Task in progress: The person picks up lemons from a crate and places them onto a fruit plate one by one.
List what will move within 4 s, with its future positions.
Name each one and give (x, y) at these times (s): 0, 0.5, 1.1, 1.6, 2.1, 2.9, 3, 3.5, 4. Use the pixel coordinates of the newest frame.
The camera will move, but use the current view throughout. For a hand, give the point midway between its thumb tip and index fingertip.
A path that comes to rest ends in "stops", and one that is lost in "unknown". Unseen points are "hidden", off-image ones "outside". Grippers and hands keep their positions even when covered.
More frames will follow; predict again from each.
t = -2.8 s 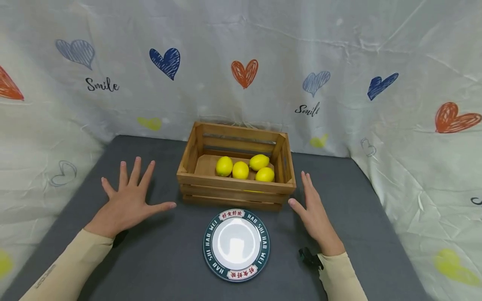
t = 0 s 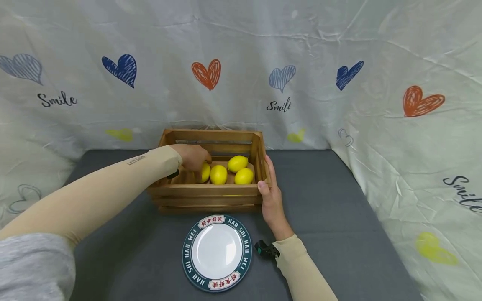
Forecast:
yellow lemon: (203, 172) (204, 174) (202, 174) (194, 163) (180, 162) (191, 201) (193, 208) (198, 231) (201, 242)
left hand: (205, 172) (207, 175) (204, 176) (195, 167) (182, 167) (197, 208) (200, 216) (203, 235) (204, 247)

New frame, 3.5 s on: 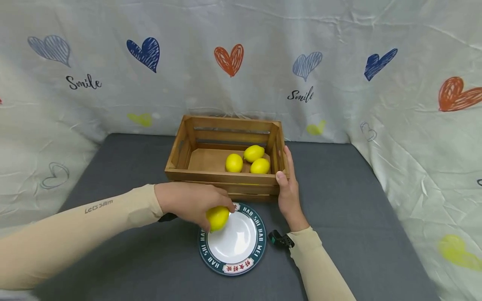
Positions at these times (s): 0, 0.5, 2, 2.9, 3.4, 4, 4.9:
yellow lemon: (218, 218) (220, 229) (253, 233) stops
left hand: (221, 223) (221, 234) (227, 226) (245, 169) (248, 160) (254, 158) (258, 157)

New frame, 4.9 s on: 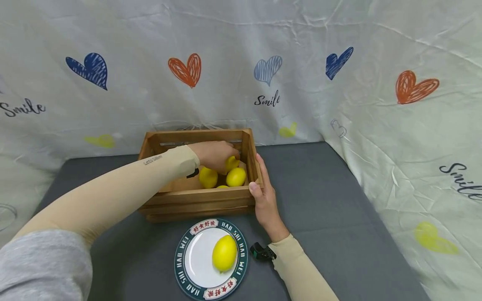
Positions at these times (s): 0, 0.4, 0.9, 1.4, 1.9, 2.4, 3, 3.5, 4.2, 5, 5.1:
yellow lemon: (231, 164) (231, 167) (229, 170) (227, 163) (215, 165) (204, 169) (192, 187) (192, 221) (204, 237) (207, 241) (207, 240)
left hand: (231, 167) (231, 169) (231, 173) (228, 170) (216, 171) (205, 175) (196, 196) (197, 229) (205, 241) (209, 244) (209, 244)

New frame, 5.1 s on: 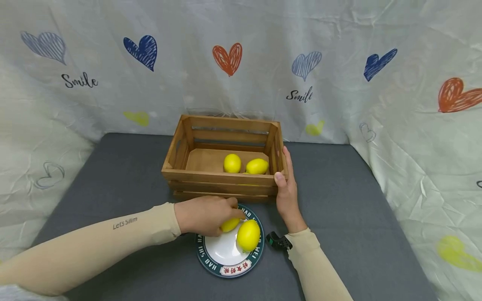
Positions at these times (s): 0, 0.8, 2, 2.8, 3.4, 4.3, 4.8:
left hand: (232, 227) (230, 226) (245, 177) (252, 171) (255, 177) (256, 183) unknown

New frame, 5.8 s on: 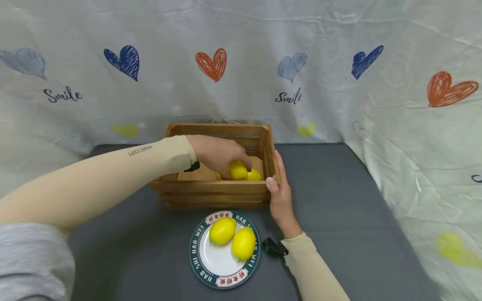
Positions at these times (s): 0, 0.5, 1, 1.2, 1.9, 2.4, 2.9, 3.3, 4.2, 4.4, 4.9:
yellow lemon: (237, 171) (221, 162) (209, 173) (207, 181) (201, 238) (202, 254) (204, 263) (207, 264) (206, 253) stops
left hand: (238, 177) (223, 170) (211, 180) (208, 189) (199, 244) (200, 259) (199, 268) (202, 268) (204, 252) (208, 238) (219, 193)

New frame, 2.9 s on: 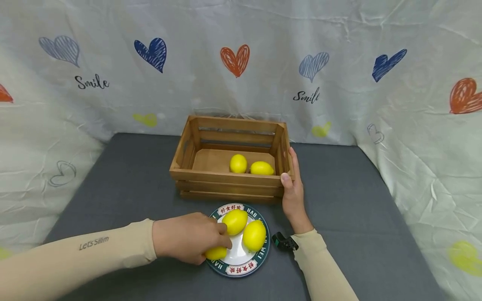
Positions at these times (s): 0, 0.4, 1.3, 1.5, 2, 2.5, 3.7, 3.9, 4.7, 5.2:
left hand: (213, 256) (216, 256) (219, 240) (224, 228) (238, 184) (249, 156) (267, 171) stops

